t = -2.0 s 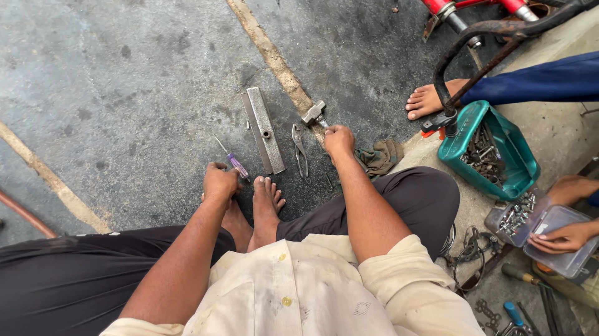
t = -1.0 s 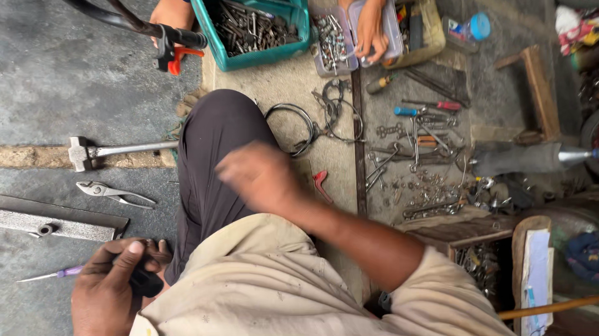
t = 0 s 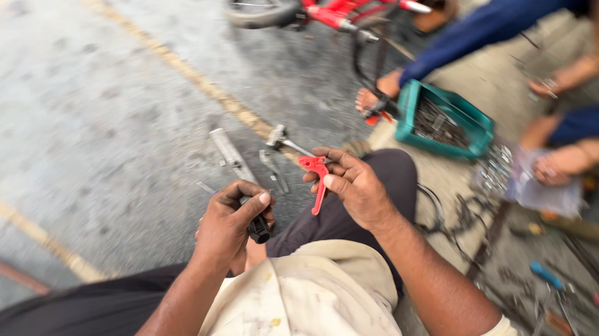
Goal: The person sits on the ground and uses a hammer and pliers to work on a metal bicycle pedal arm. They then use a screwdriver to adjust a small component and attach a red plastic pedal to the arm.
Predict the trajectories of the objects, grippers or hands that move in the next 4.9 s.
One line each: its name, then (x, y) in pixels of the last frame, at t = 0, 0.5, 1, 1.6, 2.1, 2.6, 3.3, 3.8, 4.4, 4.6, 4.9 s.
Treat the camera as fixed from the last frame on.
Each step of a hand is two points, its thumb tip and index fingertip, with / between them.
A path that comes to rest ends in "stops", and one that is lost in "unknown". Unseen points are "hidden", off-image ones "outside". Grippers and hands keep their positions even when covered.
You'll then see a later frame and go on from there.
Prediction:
red plastic brake lever: (320, 175) (282, 175) (280, 182) (297, 181) (288, 197) (290, 210) (292, 213) (288, 212) (272, 237) (299, 211) (306, 207)
black brake lever housing: (256, 225) (246, 229) (247, 226) (249, 224) (264, 233) (260, 238) (261, 236) (256, 228) (266, 236) (264, 232) (263, 226)
left hand: (265, 198)/(263, 200) (252, 199)/(252, 198) (258, 196)/(257, 195) (258, 193)/(260, 194) (266, 199)/(271, 203) (248, 203)/(261, 201) (256, 234)/(262, 204) (243, 223)/(254, 195) (255, 223)/(278, 215) (255, 222)/(275, 210) (265, 242)/(275, 201)
right hand: (326, 180)/(315, 152) (286, 196)/(286, 156) (284, 196)/(282, 159) (289, 188)/(285, 165) (276, 200)/(279, 188) (277, 218)/(277, 204) (281, 221)/(280, 208) (278, 218)/(277, 205) (271, 244)/(269, 247) (271, 249)/(272, 256) (276, 242)/(276, 251)

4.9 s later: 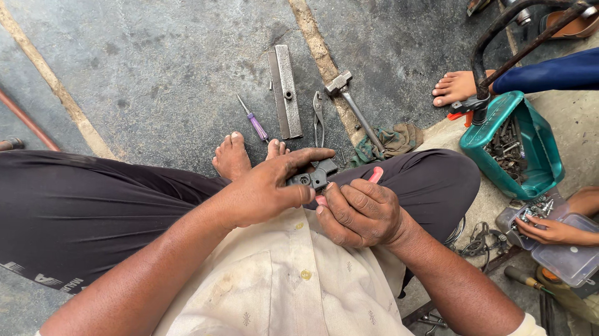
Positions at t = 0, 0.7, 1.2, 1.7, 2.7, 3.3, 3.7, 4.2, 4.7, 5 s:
red plastic brake lever: (374, 176) (378, 179) (357, 166) (331, 157) (322, 169) (328, 164) (326, 160) (332, 157) stops
black brake lever housing: (314, 177) (308, 165) (296, 153) (297, 150) (299, 153) (298, 146) (314, 149) (314, 153) (319, 159) (321, 160)
left hand: (311, 195)/(334, 155) (319, 180)/(315, 155) (310, 168)/(301, 141) (313, 164)/(298, 135) (308, 172)/(300, 136) (300, 153)/(297, 139) (304, 154)/(311, 135) (315, 160)/(316, 129) (322, 184)/(320, 138) (326, 187)/(319, 135)
right hand: (319, 198)/(323, 209) (324, 198)/(330, 209) (343, 170)/(355, 153) (320, 175)/(337, 135) (318, 189)/(322, 148) (323, 172)/(323, 164) (320, 167)/(322, 163) (325, 165)/(327, 156) (327, 170)/(329, 157) (330, 165)/(328, 155)

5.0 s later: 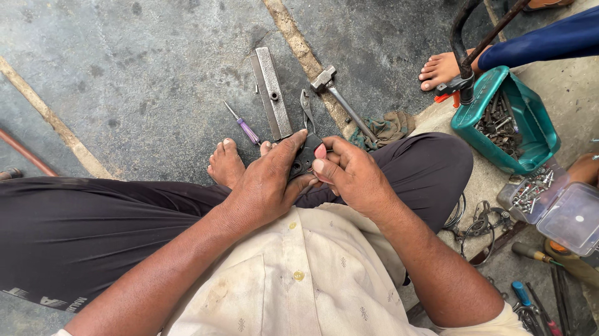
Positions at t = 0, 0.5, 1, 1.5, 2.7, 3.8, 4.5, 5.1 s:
red plastic brake lever: (320, 152) (319, 166) (323, 163) (326, 161) (343, 158) (328, 151) (332, 152) (327, 145)
black brake lever housing: (305, 156) (304, 156) (306, 157) (308, 159) (322, 160) (306, 152) (313, 153) (313, 150)
left hand: (314, 183)/(301, 131) (302, 181)/(300, 132) (293, 175)/(303, 135) (299, 179)/(302, 137) (307, 185)/(313, 145) (298, 171)/(297, 126) (305, 177)/(300, 125) (311, 184)/(302, 123)
right hand: (316, 161)/(314, 150) (320, 153)/(312, 151) (330, 144)/(315, 146) (331, 139)/(313, 142) (347, 159)/(331, 139) (333, 167)/(320, 128) (338, 169)/(328, 130) (337, 153)/(324, 128)

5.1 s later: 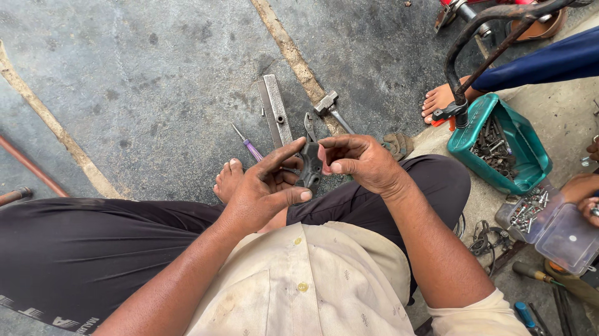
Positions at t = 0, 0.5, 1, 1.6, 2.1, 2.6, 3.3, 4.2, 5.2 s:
red plastic brake lever: (324, 160) (313, 162) (298, 131) (286, 118) (286, 125) (292, 121) (297, 116) (300, 143) (313, 153)
black brake lever housing: (311, 164) (295, 177) (286, 163) (298, 145) (295, 149) (297, 145) (300, 141) (295, 159) (295, 168)
left hand: (309, 196)/(300, 140) (311, 199)/(298, 151) (292, 173)/(286, 140) (308, 167)/(293, 116) (295, 163)/(291, 122) (297, 166)/(281, 111) (295, 164)/(283, 126) (287, 154)/(294, 130) (291, 164)/(292, 120)
right hand: (333, 168)/(320, 145) (306, 177)/(309, 150) (295, 166)/(295, 140) (304, 153)/(306, 126) (307, 156)/(311, 121) (312, 153)/(316, 119) (307, 149)/(320, 117) (315, 148)/(306, 123) (342, 142)/(346, 119)

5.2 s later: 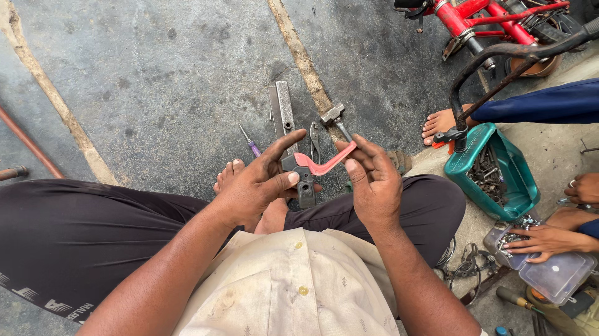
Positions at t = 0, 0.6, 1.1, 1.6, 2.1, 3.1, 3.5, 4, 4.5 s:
red plastic brake lever: (319, 168) (317, 165) (318, 177) (315, 177) (315, 174) (309, 172) (307, 173) (299, 170) (303, 170)
black brake lever housing: (301, 181) (296, 172) (299, 184) (294, 183) (296, 177) (289, 178) (289, 175) (283, 173) (284, 173)
left hand: (298, 176)/(302, 134) (292, 165)/(290, 123) (298, 182)/(298, 133) (293, 182)/(302, 137) (295, 164)/(310, 156) (287, 158)/(304, 154) (288, 158)/(301, 155) (274, 151)/(294, 151) (281, 153)/(296, 150)
right hand: (348, 161)/(354, 139) (361, 161)/(363, 138) (357, 158)/(351, 146) (352, 161)/(347, 152) (323, 190)/(325, 169) (313, 189)/(318, 169) (309, 187)/(314, 170) stops

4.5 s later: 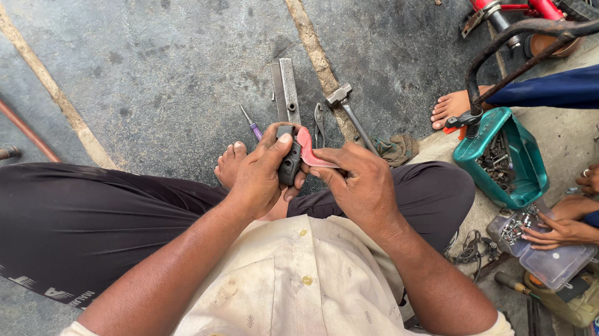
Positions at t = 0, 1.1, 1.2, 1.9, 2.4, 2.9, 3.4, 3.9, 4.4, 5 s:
red plastic brake lever: (309, 154) (315, 157) (313, 161) (325, 158) (321, 159) (316, 158) (319, 164) (331, 157) (327, 158) (325, 164)
black brake lever housing: (289, 157) (293, 158) (293, 162) (279, 144) (279, 146) (274, 142) (275, 145) (291, 157) (299, 154) (308, 149)
left hand: (286, 136)/(302, 132) (289, 138)/(295, 142) (292, 139)/(298, 147) (302, 158)/(298, 150) (301, 154)/(301, 158) (296, 148)/(300, 148) (304, 152)/(302, 151) (292, 145)/(296, 151) (294, 141)/(305, 139) (304, 143)/(312, 135)
right hand: (314, 169)/(318, 151) (314, 177)/(323, 156) (317, 181)/(325, 159) (327, 177)/(335, 156) (324, 175)/(329, 156) (316, 176)/(325, 157) (325, 161)/(328, 144) (323, 161)/(327, 151) (318, 164)/(326, 155) (319, 160)/(321, 157)

